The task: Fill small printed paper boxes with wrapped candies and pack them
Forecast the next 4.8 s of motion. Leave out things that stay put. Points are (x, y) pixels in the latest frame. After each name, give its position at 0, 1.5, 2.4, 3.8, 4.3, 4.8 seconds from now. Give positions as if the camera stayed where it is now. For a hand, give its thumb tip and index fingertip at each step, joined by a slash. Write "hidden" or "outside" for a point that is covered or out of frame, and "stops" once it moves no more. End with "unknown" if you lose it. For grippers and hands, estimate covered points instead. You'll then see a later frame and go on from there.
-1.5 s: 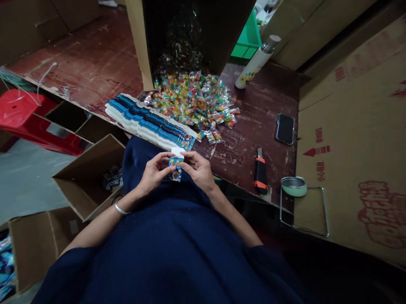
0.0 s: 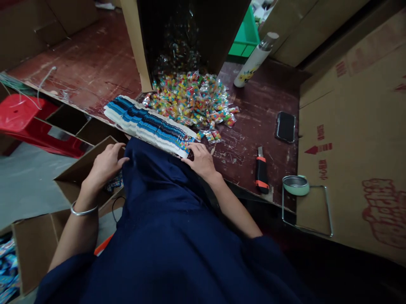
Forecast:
small blue printed paper box: (188, 145) (173, 166) (172, 172) (172, 168) (177, 167) (177, 172)
clear-wrapped colorful candy packet: (200, 136) (200, 136) (200, 136) (201, 137) (180, 159) hidden
left hand: (129, 157)/(128, 147) (174, 166)/(165, 154) (174, 170)/(166, 160) (172, 174)/(171, 168) (179, 172)/(175, 165) (179, 173)/(174, 161)
right hand: (183, 159)/(185, 147) (177, 161)/(177, 155) (173, 160)/(177, 160) (199, 138)/(199, 136) (182, 153)/(183, 155) (178, 163)/(180, 164)

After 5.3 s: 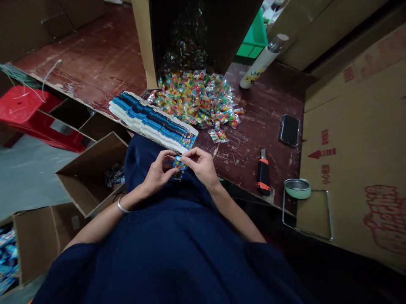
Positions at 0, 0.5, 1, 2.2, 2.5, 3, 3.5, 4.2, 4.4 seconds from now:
small blue printed paper box: hidden (188, 141) (188, 141) (177, 164) (179, 164) (179, 170) (179, 170) (178, 172) (178, 181)
left hand: (181, 170)/(174, 156) (176, 167)/(173, 158) (153, 156)/(151, 151) (179, 163)/(177, 162) (180, 165)/(170, 147) (181, 168)/(171, 158) (180, 171)/(176, 154) (181, 171)/(180, 159) (181, 176)/(175, 168)
right hand: (180, 158)/(184, 157) (184, 154)/(180, 159) (187, 152)/(187, 151) (181, 161)/(183, 164) (183, 159)/(186, 148) (183, 157)/(187, 154) (183, 155)/(186, 160) (185, 161)/(186, 168) (191, 160)/(190, 160)

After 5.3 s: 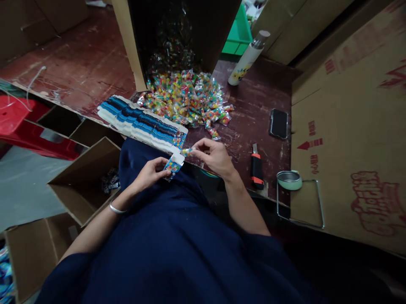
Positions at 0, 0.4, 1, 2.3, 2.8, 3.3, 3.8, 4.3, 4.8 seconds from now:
small blue printed paper box: hidden hidden (180, 139) (180, 139) (164, 159) (167, 171) (169, 164) (172, 172) (171, 172)
clear-wrapped colorful candy packet: (187, 152) (178, 159) hidden hidden hidden hidden hidden hidden hidden
left hand: (173, 174)/(172, 167) (177, 174)/(173, 165) (178, 174)/(169, 161) (130, 162)/(128, 152) (160, 155)/(170, 155) (170, 176)/(173, 170) (171, 166)/(161, 150) (175, 171)/(169, 160) (174, 173)/(164, 160)
right hand: (190, 151)/(192, 149) (177, 157)/(177, 159) (176, 162)/(178, 160) (178, 154)/(178, 148) (170, 179)/(166, 179) (169, 174)/(176, 166) (175, 161)/(177, 152) (178, 160)/(177, 161) (171, 159)/(175, 159)

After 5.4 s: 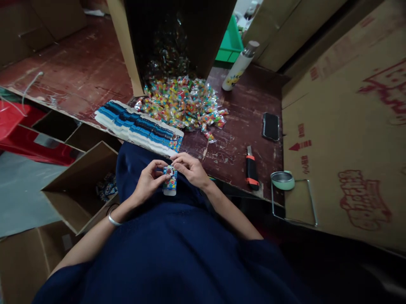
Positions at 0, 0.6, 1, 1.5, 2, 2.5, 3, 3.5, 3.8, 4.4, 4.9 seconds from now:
small blue printed paper box: (170, 179) (163, 174) (169, 177) (173, 174) (174, 170) (174, 172) (175, 172) (173, 175) (172, 174) (169, 176) hidden
clear-wrapped colorful candy packet: (209, 136) (204, 144) (200, 144) (203, 148) (174, 162) hidden hidden hidden hidden hidden hidden
left hand: (172, 175)/(165, 168) (164, 180)/(164, 178) (170, 179)/(169, 171) (174, 176)/(168, 171) (175, 175)/(170, 169) (174, 176)/(170, 167) (175, 175)/(170, 167) (174, 173)/(169, 164) (172, 173)/(162, 162) (169, 173)/(168, 163) (136, 168)/(137, 160)
right hand: (176, 161)/(175, 164) (210, 142)/(206, 141) (201, 145)/(195, 134) (199, 141)/(202, 144) (177, 155)/(181, 160) (172, 160)/(170, 167) (174, 159)/(177, 163) (172, 165)/(175, 166) (171, 163)/(175, 162) (173, 160)/(171, 165) (174, 156)/(174, 151)

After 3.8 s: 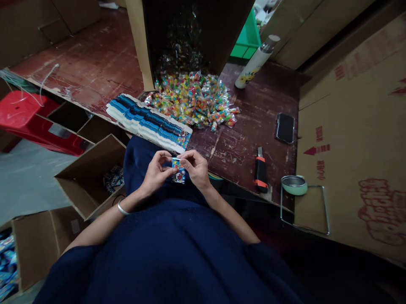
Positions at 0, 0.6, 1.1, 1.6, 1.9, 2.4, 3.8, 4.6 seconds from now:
small blue printed paper box: hidden (185, 139) (185, 139) (167, 155) (172, 168) (174, 165) (176, 171) (168, 188)
handful of wrapped candies: hidden hidden hidden hidden hidden hidden (204, 113) (213, 114)
left hand: (180, 169)/(170, 158) (176, 169)/(176, 159) (144, 162)/(144, 154) (165, 153)/(173, 153) (173, 176)/(179, 165) (175, 163)/(172, 161) (177, 169)/(172, 156) (163, 191)/(168, 186)
right hand: (179, 159)/(183, 158) (182, 156)/(179, 161) (181, 153)/(181, 148) (173, 176)/(169, 171) (172, 172)/(175, 161) (178, 161)/(178, 163) (178, 156)/(183, 161) (200, 117)/(203, 106)

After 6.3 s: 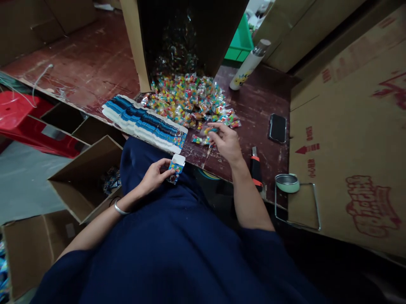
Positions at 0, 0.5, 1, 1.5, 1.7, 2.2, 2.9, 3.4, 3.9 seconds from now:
small blue printed paper box: hidden hidden hidden hidden (179, 140) (179, 140) (166, 152) (168, 170) (170, 163)
clear-wrapped colorful candy packet: (209, 130) (178, 160) hidden hidden hidden hidden hidden hidden hidden
left hand: (178, 170)/(176, 165) (179, 170)/(176, 161) (179, 170)/(172, 161) (178, 172)/(173, 157) (178, 171)/(176, 159) (134, 159)/(135, 146) (159, 149)/(167, 157) (170, 174)/(175, 166) (172, 162)/(166, 157)
right hand: (206, 133)/(206, 127) (177, 156)/(179, 158) (178, 162)/(180, 160) (177, 158)/(181, 160) (178, 157)/(179, 165) (180, 151)/(180, 142) (176, 165)/(174, 165) (167, 173)/(171, 162) (174, 161)/(174, 160)

